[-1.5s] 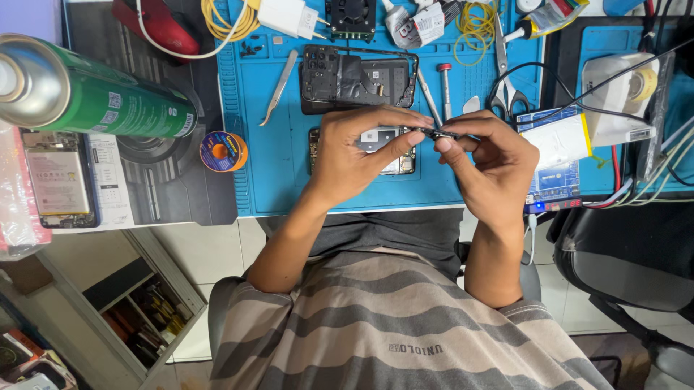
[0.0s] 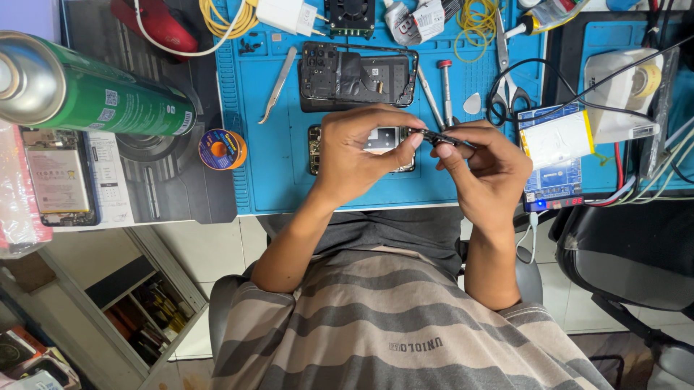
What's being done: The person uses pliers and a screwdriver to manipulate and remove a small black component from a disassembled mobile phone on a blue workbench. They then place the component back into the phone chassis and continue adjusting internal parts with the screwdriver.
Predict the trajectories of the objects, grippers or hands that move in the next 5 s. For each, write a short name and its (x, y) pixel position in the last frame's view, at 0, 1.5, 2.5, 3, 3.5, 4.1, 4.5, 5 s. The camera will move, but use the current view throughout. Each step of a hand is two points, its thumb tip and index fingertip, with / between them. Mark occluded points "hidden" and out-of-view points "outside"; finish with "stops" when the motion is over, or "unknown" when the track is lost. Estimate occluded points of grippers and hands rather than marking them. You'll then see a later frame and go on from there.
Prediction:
small black phone speaker module: (440, 138) (440, 125) (467, 133) (470, 126) (469, 139) (460, 136) (458, 143) (456, 147)
left hand: (419, 140)/(419, 123) (395, 131)/(395, 109) (397, 106)/(393, 104) (434, 119)/(438, 105) (440, 133)/(442, 119) (439, 140)/(447, 125) (434, 141)/(436, 123) (439, 144)/(437, 129)
right hand: (443, 147)/(450, 134) (454, 118)/(450, 110) (485, 117)/(484, 107) (493, 124)/(495, 110) (456, 146)/(471, 130) (462, 141)/(472, 132) (465, 145)/(473, 135) (462, 147)/(472, 140)

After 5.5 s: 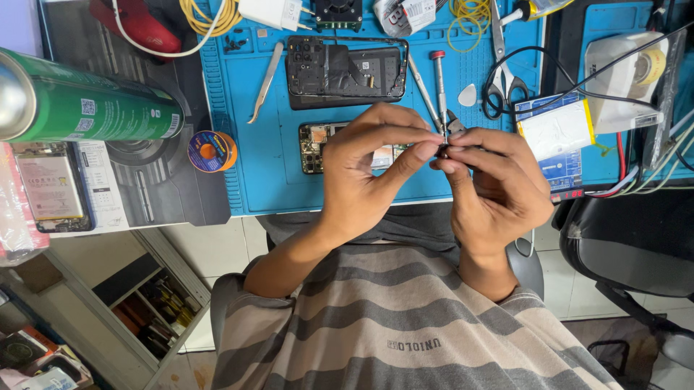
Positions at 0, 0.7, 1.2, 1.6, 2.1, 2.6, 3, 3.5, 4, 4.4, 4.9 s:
small black phone speaker module: (445, 151) (463, 143) (466, 140) (460, 138) (458, 135) (461, 134) (459, 139) (462, 139) (468, 148) (469, 153) (466, 147)
left hand: (433, 149)/(433, 139) (437, 145)/(447, 133) (443, 141)/(443, 132) (439, 134)/(436, 122) (440, 132)/(438, 120) (440, 131)/(440, 116) (436, 135)/(437, 128) (436, 133)/(440, 119) (432, 139)/(434, 129) (429, 140)/(432, 137) (425, 137)/(432, 126)
right hand: (443, 152)/(457, 144) (470, 145)/(478, 147) (474, 143)/(482, 144) (464, 142)/(469, 142) (465, 139)/(470, 139) (468, 141)/(470, 144) (465, 147)/(472, 144) (474, 146)/(483, 143) (487, 163)/(505, 153) (492, 166)/(515, 157) (492, 161)/(512, 153)

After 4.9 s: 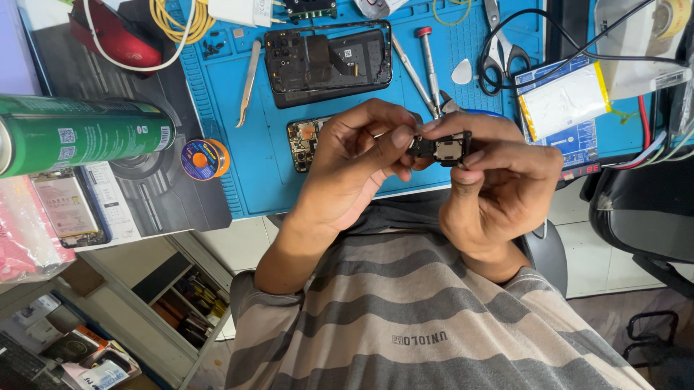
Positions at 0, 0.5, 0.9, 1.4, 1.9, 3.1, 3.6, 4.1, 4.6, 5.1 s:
small black phone speaker module: (442, 147) (437, 142) (436, 149) (435, 149) (434, 150) (438, 159) (436, 158) (434, 156) (435, 146) (435, 127)
left hand: (401, 137)/(410, 124) (406, 136)/(408, 129) (401, 137)/(411, 133) (403, 136)/(409, 135) (405, 137)/(411, 138) (407, 143)/(412, 149) (406, 144)/(412, 145) (404, 141)/(410, 142) (409, 143)/(408, 130) (400, 147)/(400, 134)
right hand: (464, 165)/(491, 152) (452, 158)/(478, 143) (453, 162)/(478, 155) (451, 167)/(473, 156) (450, 167)/(473, 156) (456, 175)/(479, 161) (452, 175)/(475, 161) (447, 172)/(470, 160) (457, 160)/(477, 144) (468, 129)/(481, 119)

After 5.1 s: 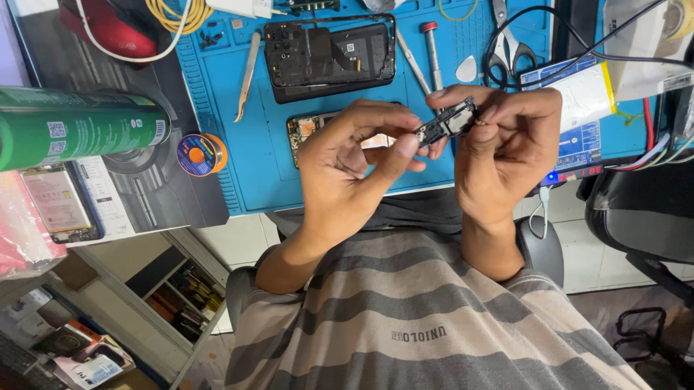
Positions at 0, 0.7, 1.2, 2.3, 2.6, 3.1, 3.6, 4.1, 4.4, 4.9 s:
small black phone speaker module: (447, 122) (455, 126) (457, 116) (478, 148) (477, 153) (460, 150) (453, 148) (454, 133) (447, 134) (452, 137)
left hand: (410, 142)/(410, 129) (409, 149)/(411, 134) (416, 154)/(413, 133) (431, 169)/(426, 154) (430, 167)/(424, 153) (422, 160)/(411, 146) (421, 157)/(409, 137) (416, 150)/(416, 108) (421, 142)/(419, 125) (421, 147)/(415, 132)
right hand: (482, 125)/(494, 115) (421, 141)/(436, 131) (440, 136)/(454, 126) (454, 153)/(531, 120) (453, 157)/(509, 130) (440, 152)/(493, 129) (444, 149)/(486, 129) (454, 137)/(481, 109) (446, 139)/(473, 112) (443, 141)/(468, 122)

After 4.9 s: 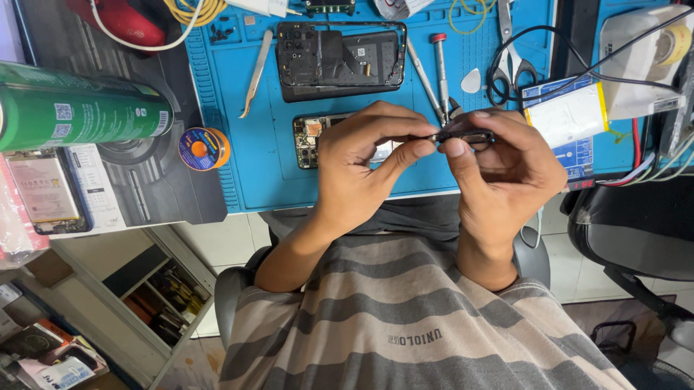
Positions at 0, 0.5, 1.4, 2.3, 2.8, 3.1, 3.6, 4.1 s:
small black phone speaker module: (462, 136) (457, 147) (447, 169) (456, 197) (455, 195) (444, 176) (435, 174) (436, 168)
left hand: (433, 145)/(428, 129) (432, 156)/(414, 115) (448, 179)/(442, 148) (434, 181)/(436, 154) (435, 184)/(432, 159) (422, 165)/(429, 142) (426, 158)/(432, 130) (438, 167)/(442, 142)
right hand: (452, 141)/(478, 123) (454, 148)/(478, 140) (467, 169)/(450, 159) (469, 178)/(446, 195) (465, 178)/(447, 185) (458, 156)/(475, 143) (440, 154)/(452, 136) (435, 167)/(451, 143)

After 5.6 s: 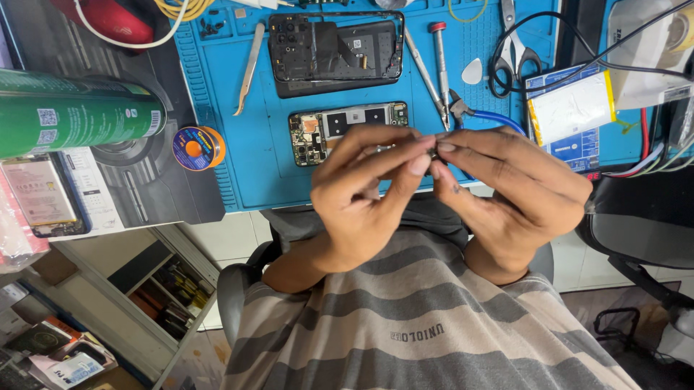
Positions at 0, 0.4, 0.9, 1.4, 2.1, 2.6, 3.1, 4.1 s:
small black phone speaker module: (433, 153) (455, 149) (457, 148) (454, 152) (449, 162) (448, 170) (447, 166) (450, 173)
left hand: (422, 158)/(425, 138) (442, 166)/(437, 148) (447, 172)/(436, 156) (448, 173)/(432, 159) (444, 172)/(440, 145) (442, 185)/(436, 148) (441, 181)/(437, 146) (438, 178)/(437, 147)
right hand: (428, 158)/(454, 140) (445, 152)/(465, 135) (442, 152)/(466, 145) (443, 155)/(464, 140) (450, 158)/(467, 141) (450, 169)/(465, 143) (456, 159)/(468, 142) (456, 158)/(469, 141)

